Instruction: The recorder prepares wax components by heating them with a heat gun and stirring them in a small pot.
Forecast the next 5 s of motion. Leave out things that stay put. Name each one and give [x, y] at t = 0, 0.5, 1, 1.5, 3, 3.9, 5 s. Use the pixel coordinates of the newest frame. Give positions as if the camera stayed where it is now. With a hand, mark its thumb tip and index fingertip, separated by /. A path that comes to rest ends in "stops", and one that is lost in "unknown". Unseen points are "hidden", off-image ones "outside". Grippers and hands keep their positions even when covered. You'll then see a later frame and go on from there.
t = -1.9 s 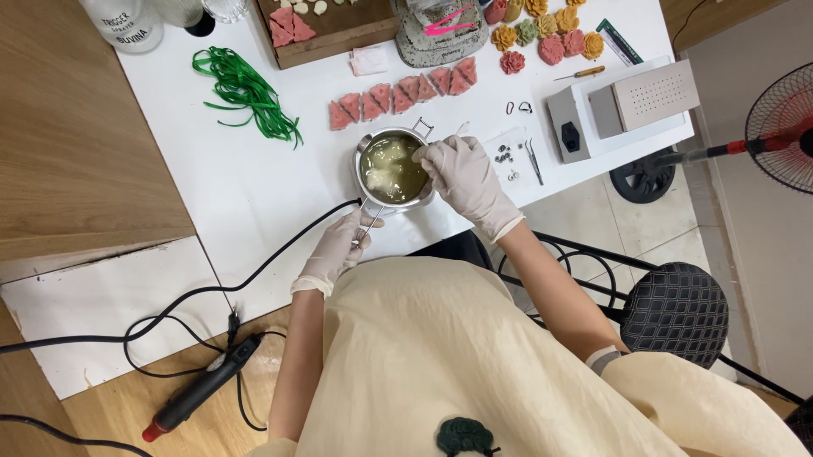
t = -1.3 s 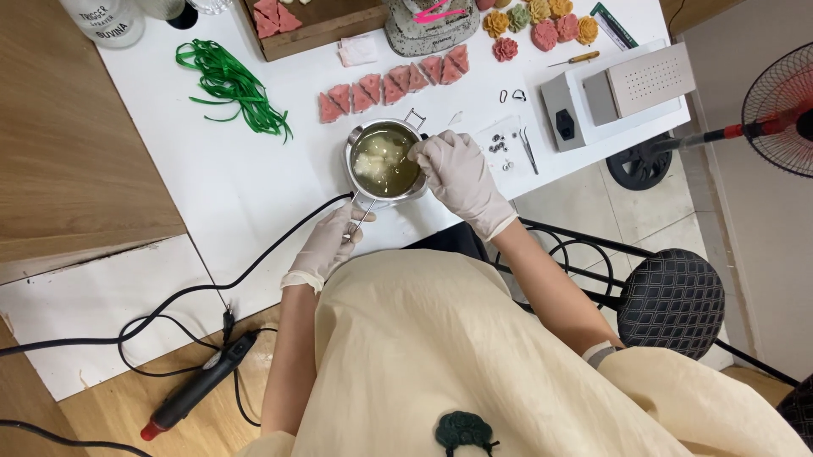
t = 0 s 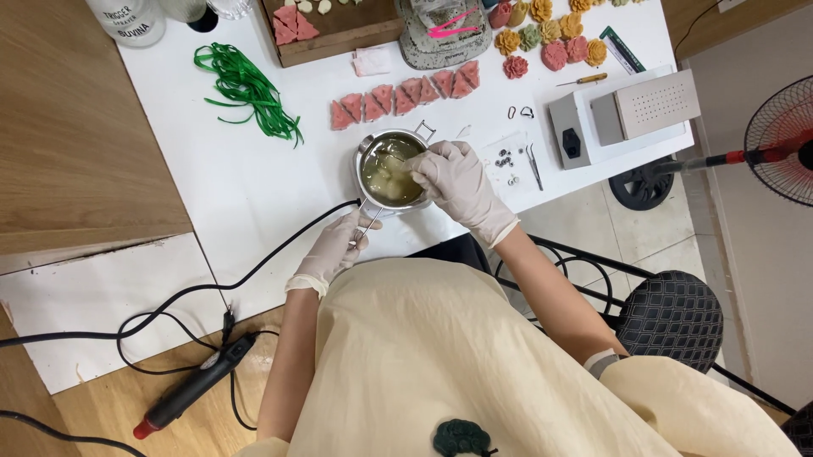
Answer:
thin metal stirring spoon: [401, 171] [418, 163] [413, 182] [414, 167] [408, 163] [410, 161] [419, 171]
right hand: [417, 176]/[412, 166] [433, 164]/[426, 160] [431, 167]/[421, 175] [424, 174]/[421, 167] [423, 168]/[420, 168] [431, 151]/[422, 161] [429, 162]/[427, 168]

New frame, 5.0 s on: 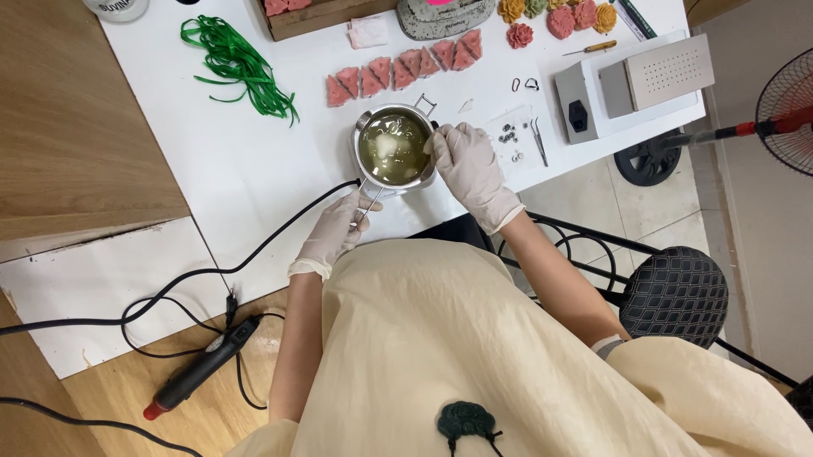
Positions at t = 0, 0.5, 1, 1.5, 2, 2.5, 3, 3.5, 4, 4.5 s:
thin metal stirring spoon: [422, 152] [407, 134] [395, 143] [409, 155] [419, 155] [414, 152] [409, 153] [411, 141] [422, 146] [424, 154]
right hand: [432, 143]/[430, 148] [427, 132]/[417, 129] [416, 145]/[407, 144] [423, 141]/[418, 152] [428, 148]/[423, 155] [425, 147]/[420, 150] [422, 149]/[419, 149] [429, 142]/[424, 144] [430, 152]/[427, 146] [436, 153]/[431, 155]

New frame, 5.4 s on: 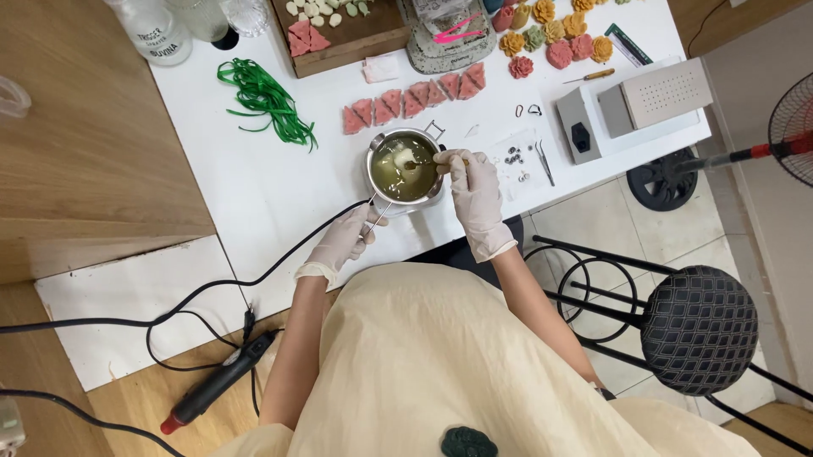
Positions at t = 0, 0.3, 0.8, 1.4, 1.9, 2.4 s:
right hand: [454, 158]/[441, 159] [447, 156]/[440, 154] [446, 164]/[438, 170] [438, 167]/[433, 177] [436, 170]/[431, 172] [437, 163]/[432, 161]

